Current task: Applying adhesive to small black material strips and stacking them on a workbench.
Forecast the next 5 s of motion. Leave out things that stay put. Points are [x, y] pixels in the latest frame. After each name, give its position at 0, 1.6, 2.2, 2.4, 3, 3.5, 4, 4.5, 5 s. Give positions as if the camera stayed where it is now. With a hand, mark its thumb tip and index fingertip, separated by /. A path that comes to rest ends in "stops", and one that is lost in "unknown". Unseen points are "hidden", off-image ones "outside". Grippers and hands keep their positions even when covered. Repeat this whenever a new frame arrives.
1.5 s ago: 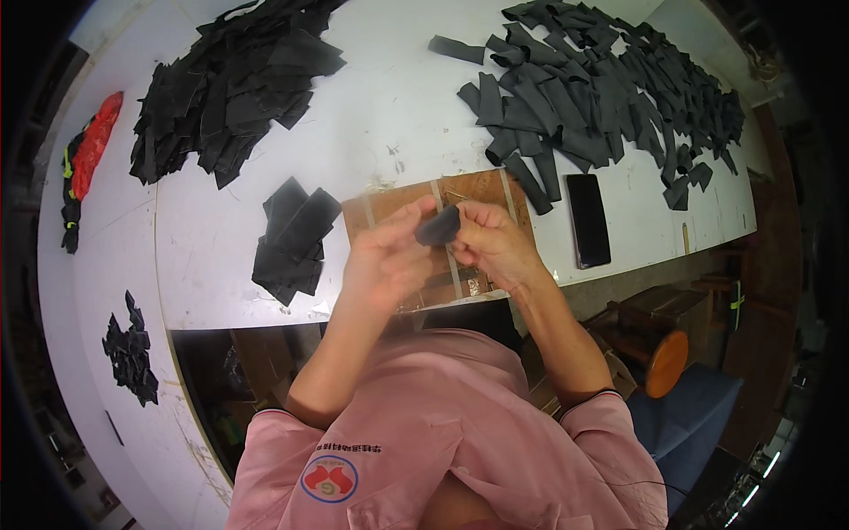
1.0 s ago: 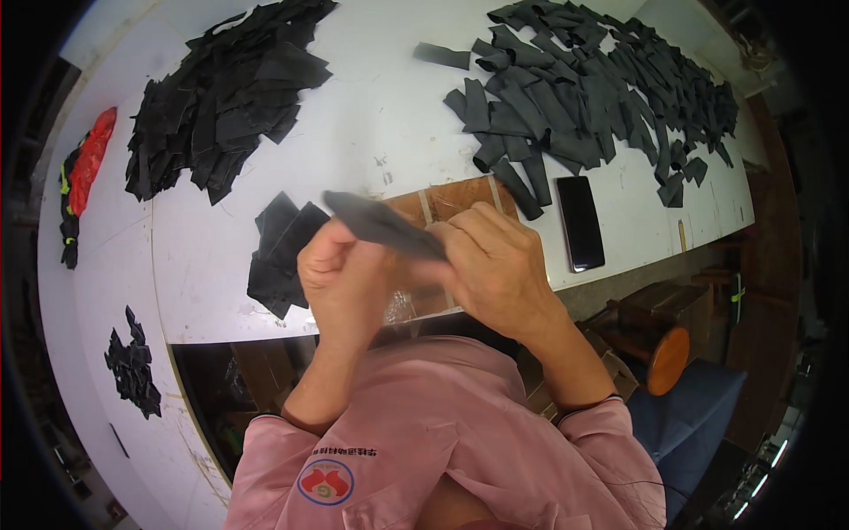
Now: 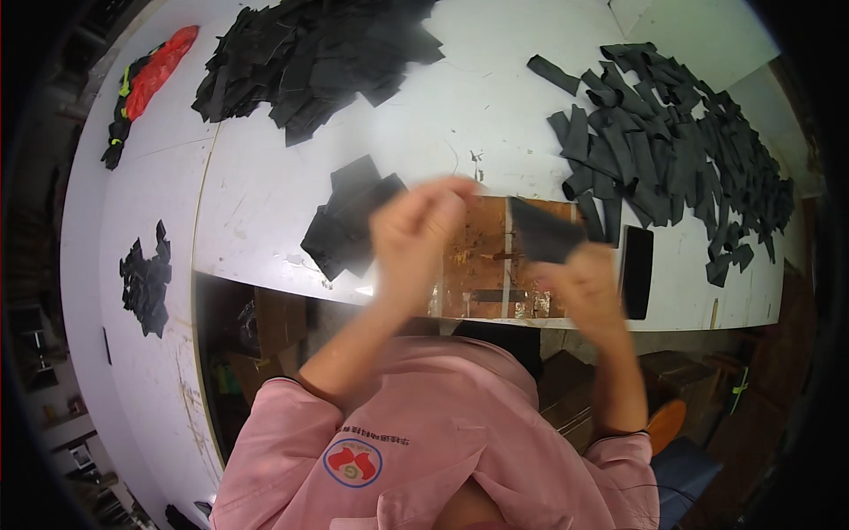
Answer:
black fabric sleeve: hidden [477, 322] [481, 269] [487, 273] [503, 303] [519, 259] [517, 238] [542, 270] [498, 245]
left hand: [445, 197]/[450, 184] [460, 307]/[463, 305] [463, 272]/[462, 258] [470, 287]/[478, 264] [484, 318]/[510, 285] [488, 235]/[531, 216] [480, 225]/[517, 196] [521, 256]/[526, 210] [475, 236]/[511, 208]
right hand: [551, 264]/[555, 268] [477, 310]/[495, 298] [493, 278]/[497, 270] [495, 284]/[496, 283] [525, 288]/[519, 292] [547, 232]/[539, 254] [542, 222]/[531, 240] [541, 224]/[534, 244] [518, 221]/[516, 242]

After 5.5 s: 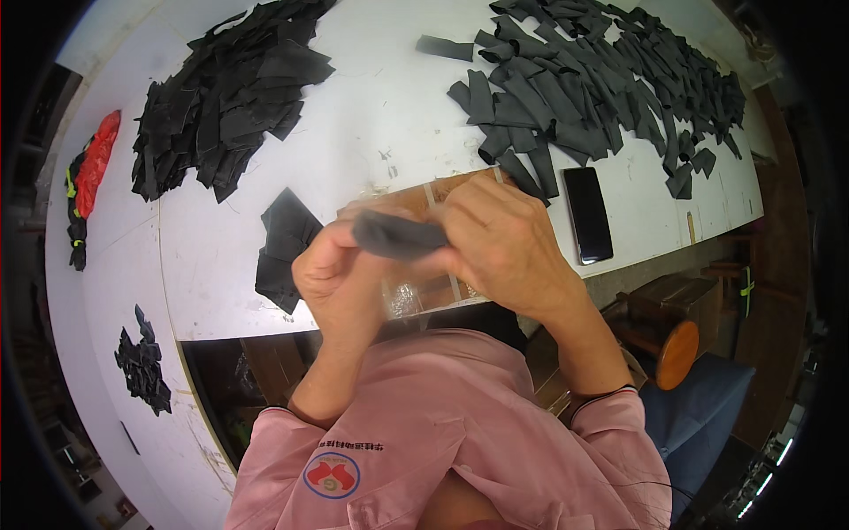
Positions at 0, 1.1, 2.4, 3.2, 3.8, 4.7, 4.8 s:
black fabric sleeve: [398, 236] [426, 232] hidden hidden hidden hidden hidden
black fabric sleeve: hidden hidden [263, 164] [330, 277] [338, 271] [339, 287] [342, 285]
black fabric sleeve: hidden hidden hidden hidden [284, 236] [344, 219] [344, 219]
left hand: [395, 246]/[394, 226] [394, 233]/[408, 218] [242, 180]/[239, 181] [299, 246]/[305, 241] [318, 259]/[324, 258] [341, 290]/[336, 291] [341, 284]/[335, 284]
right hand: [431, 247]/[457, 226] [433, 246]/[453, 233] [387, 308]/[390, 301] [324, 267]/[330, 257] [331, 273]/[343, 274] [345, 301]/[347, 282] [350, 291]/[350, 276]

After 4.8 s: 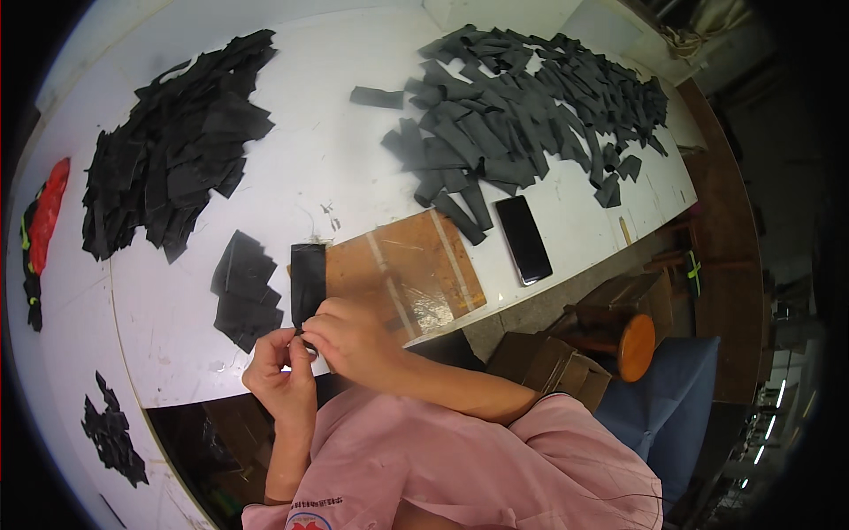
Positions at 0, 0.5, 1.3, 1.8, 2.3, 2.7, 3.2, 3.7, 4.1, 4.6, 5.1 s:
black fabric sleeve: [302, 337] [309, 334] [369, 324] [377, 279] [375, 275] [365, 276] [398, 266] [365, 277] [534, 72] hidden hidden
black fabric sleeve: [308, 280] [308, 280] [308, 280] [308, 280] [308, 280] [308, 280] [308, 280] [308, 280] [308, 262] [341, 301] [345, 287]
left hand: [301, 336]/[295, 336] [303, 336]/[297, 321] [347, 321]/[344, 307] [347, 272]/[371, 240] [357, 273]/[347, 239] [356, 294]/[350, 287] [406, 279]/[401, 259] [330, 278]/[341, 268] [303, 255]/[290, 249] [338, 290]/[326, 276] [307, 339]/[312, 320]
right hand: [311, 341]/[309, 326] [323, 332]/[324, 345] [377, 317]/[387, 314] [389, 254]/[397, 277] [386, 260]/[387, 270] [381, 292]/[400, 276] [383, 290]/[387, 276] [378, 298]/[399, 288] [473, 135]/[448, 166] [340, 344]/[332, 325] [342, 299]/[333, 306]

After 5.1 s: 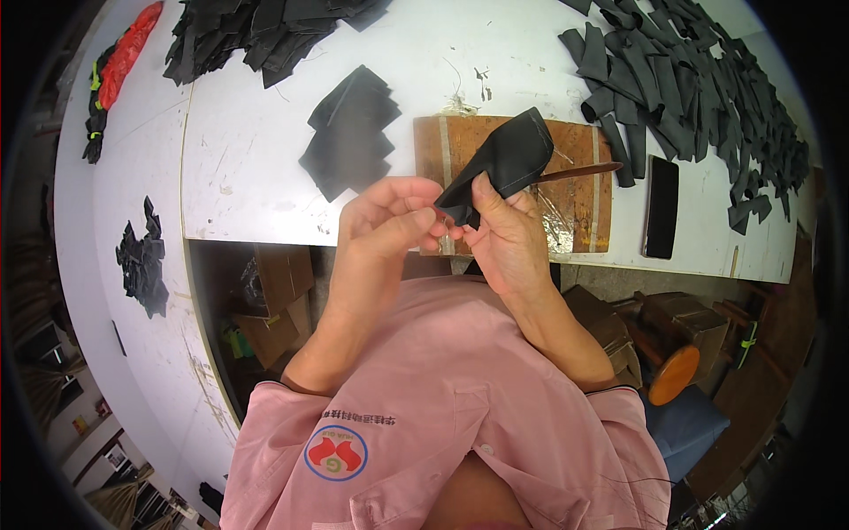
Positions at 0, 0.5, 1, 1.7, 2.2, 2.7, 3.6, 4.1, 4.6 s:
black fabric sleeve: [497, 166] [450, 161] [475, 167] [425, 158] [408, 215] [398, 238] [538, 185] [547, 177] [504, 165]
left hand: [423, 209]/[434, 188] [432, 197]/[425, 198] [432, 211]/[429, 202] [413, 218]/[411, 179] [392, 243]/[390, 192] [404, 215]/[399, 191] [517, 145]/[561, 125] [537, 155]/[554, 114] [496, 133]/[539, 104]
right hand: [482, 178]/[467, 182] [473, 214]/[484, 217] [455, 216]/[461, 208] [438, 210]/[436, 203] [424, 208]/[425, 220] [425, 228]/[454, 234] [564, 146]/[550, 175] [565, 131]/[559, 161] [536, 134]/[536, 162]

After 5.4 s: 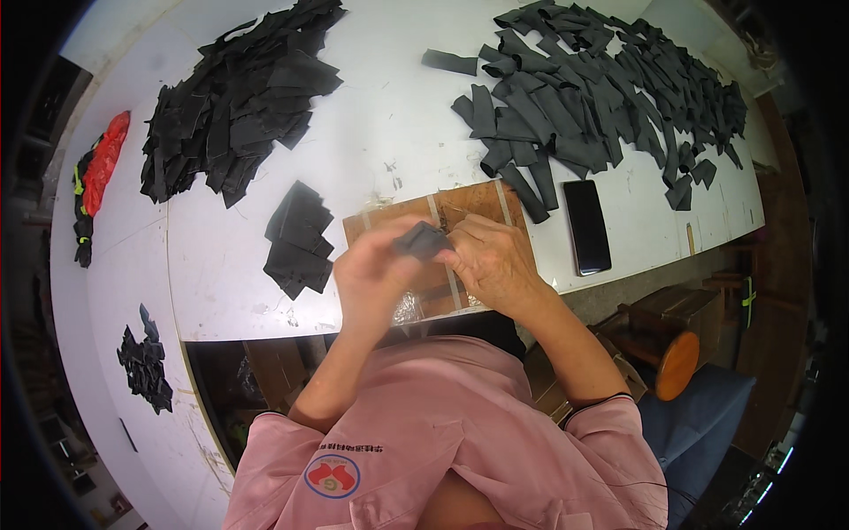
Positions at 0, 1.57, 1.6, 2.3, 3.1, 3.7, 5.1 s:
black fabric sleeve: hidden hidden hidden [308, 217] [319, 248] [395, 321] [399, 270]
left hand: [417, 253]/[416, 244] [385, 236]/[396, 224] [384, 236]/[394, 225] [296, 202]/[288, 197] [298, 259]/[295, 255] [327, 290]/[355, 280] [379, 302]/[376, 276]
right hand: [437, 259]/[457, 252] [432, 257]/[457, 255] [433, 258]/[457, 256] [528, 147]/[502, 164] [342, 282]/[353, 244] [398, 307]/[402, 301] [403, 293]/[406, 300]

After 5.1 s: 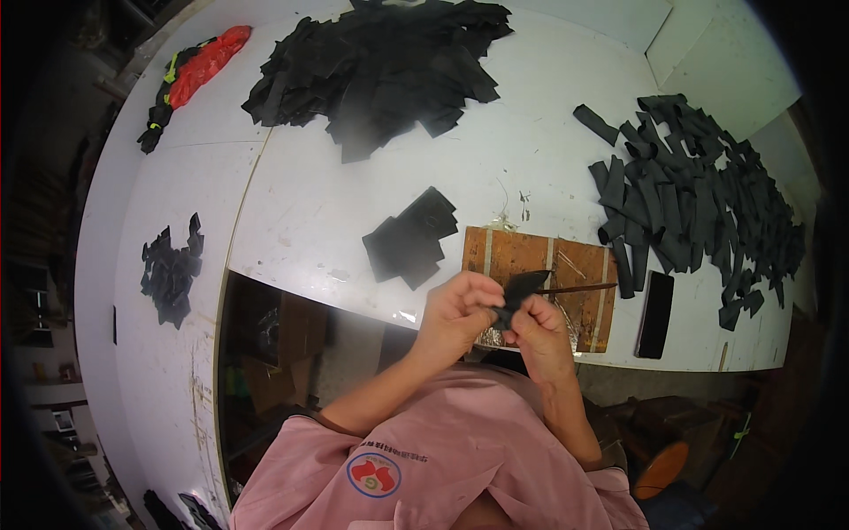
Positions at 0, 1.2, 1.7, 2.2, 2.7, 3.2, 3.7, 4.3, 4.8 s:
black fabric sleeve: [519, 294] [560, 283] [560, 278] [582, 291] [576, 271] hidden hidden hidden hidden
black fabric sleeve: hidden hidden hidden hidden hidden [423, 210] [478, 280] [512, 366] [524, 354]
left hand: [487, 316]/[497, 291] [548, 273]/[561, 252] [554, 283]/[556, 270] [595, 298]/[600, 282] [521, 238]/[529, 228] [411, 188]/[407, 185] [448, 277]/[449, 257] [496, 345]/[502, 338] [513, 350]/[515, 341]
right hand: [513, 316]/[512, 323] [569, 278]/[564, 292] [554, 298]/[570, 298] [560, 295]/[565, 292] [571, 305]/[579, 303] [549, 326]/[544, 327] [489, 284]/[503, 263] [513, 349]/[518, 345] [522, 350]/[534, 332]

